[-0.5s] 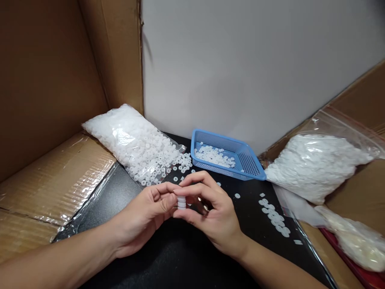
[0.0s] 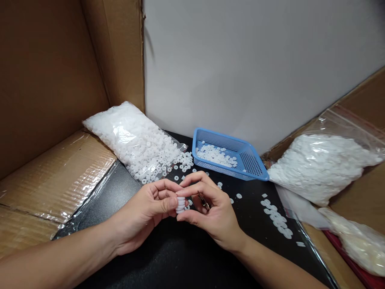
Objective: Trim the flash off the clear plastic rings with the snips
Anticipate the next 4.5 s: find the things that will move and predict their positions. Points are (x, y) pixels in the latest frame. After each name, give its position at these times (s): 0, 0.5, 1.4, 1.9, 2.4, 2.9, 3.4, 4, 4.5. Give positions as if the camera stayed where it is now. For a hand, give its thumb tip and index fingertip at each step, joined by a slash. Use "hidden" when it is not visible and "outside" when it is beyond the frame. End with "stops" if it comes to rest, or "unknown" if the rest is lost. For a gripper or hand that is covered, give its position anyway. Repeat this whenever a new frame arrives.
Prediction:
small metal snips: (206, 204) (207, 205) (199, 209) (196, 210) (193, 203) (205, 198) (202, 199) (201, 210) (202, 210)
stack of clear plastic rings: hidden hidden hidden hidden hidden (183, 196) (184, 195) (183, 204) (182, 206)
left hand: (187, 197)/(182, 193) (191, 211)/(186, 195) (169, 184)/(165, 194) (161, 194)/(168, 200) (161, 191)/(162, 197) (187, 206)/(176, 195) (189, 199)/(175, 192) (191, 201)/(175, 197) (191, 202)/(179, 194)
right hand: (175, 217)/(177, 198) (179, 221)/(181, 201) (211, 176)/(203, 177) (198, 210)/(189, 209) (186, 202)/(176, 198) (184, 194)/(185, 191) (178, 207)/(182, 190) (179, 211)/(181, 201) (176, 217)/(181, 203)

